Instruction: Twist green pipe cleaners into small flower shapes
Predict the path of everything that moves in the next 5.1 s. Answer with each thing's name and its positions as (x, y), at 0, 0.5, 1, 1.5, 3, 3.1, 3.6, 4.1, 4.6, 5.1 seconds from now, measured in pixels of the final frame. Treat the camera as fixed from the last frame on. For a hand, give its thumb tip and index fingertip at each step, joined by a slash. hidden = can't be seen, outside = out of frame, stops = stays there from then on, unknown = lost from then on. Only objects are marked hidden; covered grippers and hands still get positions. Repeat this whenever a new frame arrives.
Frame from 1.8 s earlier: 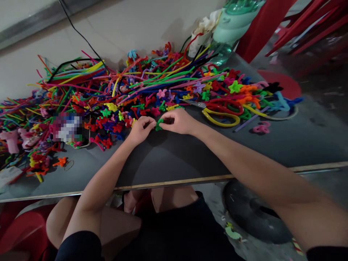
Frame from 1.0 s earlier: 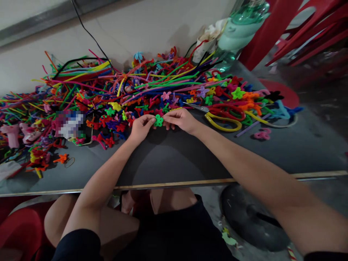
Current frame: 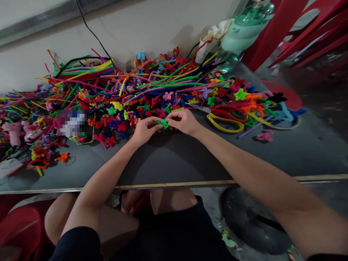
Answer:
green pipe cleaner flower: (164, 124) (166, 131) (164, 138) (162, 134) (159, 122) (159, 121) (160, 123) (158, 124) (159, 124) (156, 120)
left hand: (165, 125)/(163, 122) (167, 132)/(166, 130) (160, 127)/(165, 136) (154, 117)/(166, 138) (158, 118)/(159, 119) (158, 118)/(159, 119) (161, 119)/(162, 124) (161, 120)/(161, 125) (162, 121)/(162, 126) (157, 119)/(156, 121)
right hand: (164, 122)/(166, 124) (163, 126)/(164, 130) (163, 133)/(166, 137) (162, 131)/(162, 134) (164, 117)/(160, 117) (162, 119)/(159, 119) (162, 122)/(159, 123) (161, 121)/(161, 123) (162, 122)/(162, 124) (160, 125)/(161, 125)

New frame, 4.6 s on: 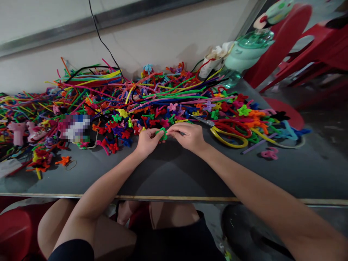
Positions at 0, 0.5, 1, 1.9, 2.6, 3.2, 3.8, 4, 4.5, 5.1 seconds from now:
green pipe cleaner flower: (164, 134) (161, 129) (162, 133) (162, 135) (163, 131) (165, 142) (163, 142) (163, 142) (162, 130) (163, 133)
left hand: (167, 131)/(166, 136) (162, 128)/(160, 130) (164, 132)/(164, 137) (164, 134)/(163, 140) (163, 129)/(162, 134) (168, 140)/(166, 145) (167, 140)/(165, 146) (168, 140)/(165, 145) (164, 129)/(164, 128) (164, 131)/(165, 133)
right hand: (167, 132)/(167, 134) (165, 135)/(166, 134) (167, 133)/(164, 133) (167, 134)/(166, 136) (169, 128)/(168, 127) (167, 139)/(167, 139) (166, 139)/(168, 140) (166, 138)/(168, 140) (166, 136)/(168, 136) (167, 135)/(166, 134)

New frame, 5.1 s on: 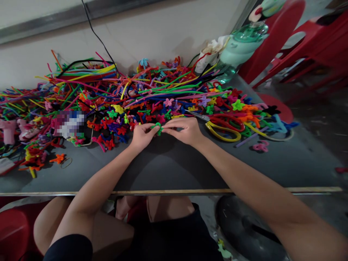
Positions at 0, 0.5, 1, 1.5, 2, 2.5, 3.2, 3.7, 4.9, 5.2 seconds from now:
left hand: (159, 126)/(160, 129) (160, 126)/(159, 128) (158, 124)/(156, 122) (160, 125)/(160, 129) (161, 129)/(160, 135) (158, 123)/(157, 127) (159, 124)/(160, 122) (161, 128)/(160, 127) stops
right hand: (162, 131)/(161, 130) (163, 128)/(161, 130) (160, 133)/(161, 134) (162, 127)/(160, 126) (161, 129)/(162, 131) (161, 131)/(163, 130) (161, 123)/(163, 125) (166, 127)/(163, 129) (161, 126)/(161, 125) (160, 130)/(161, 128)

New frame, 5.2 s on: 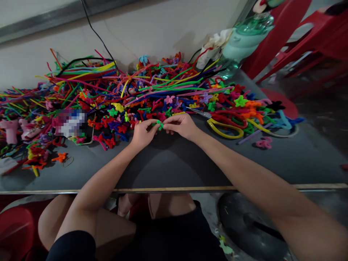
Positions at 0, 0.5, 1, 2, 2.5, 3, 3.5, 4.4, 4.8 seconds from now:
left hand: (159, 125)/(161, 125) (160, 126)/(161, 123) (158, 122)/(157, 121) (168, 130)/(167, 128) (163, 127)/(161, 123) (160, 125)/(160, 122) (160, 125)/(161, 117) (157, 121)/(158, 121) (157, 124)/(159, 125)
right hand: (161, 127)/(162, 126) (163, 123)/(162, 120) (161, 124)/(160, 122) (167, 133)/(166, 130) (164, 125)/(164, 125) (162, 129)/(160, 123) (163, 122)/(163, 121) stops

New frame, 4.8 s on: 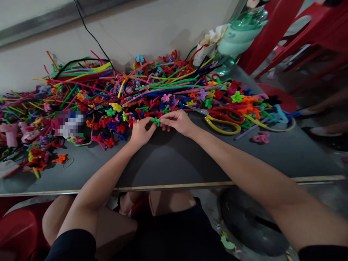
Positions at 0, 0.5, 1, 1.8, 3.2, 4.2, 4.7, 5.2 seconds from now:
left hand: (155, 123)/(157, 124) (156, 123)/(160, 124) (158, 127)/(159, 131) (156, 127)/(160, 125) (157, 122)/(159, 117) (157, 123)/(158, 123) (157, 124)/(158, 124) (156, 124)/(158, 126)
right hand: (159, 122)/(158, 123) (159, 127)/(159, 126) (157, 130)/(163, 127) (157, 132)/(162, 128) (160, 123)/(156, 117) stops

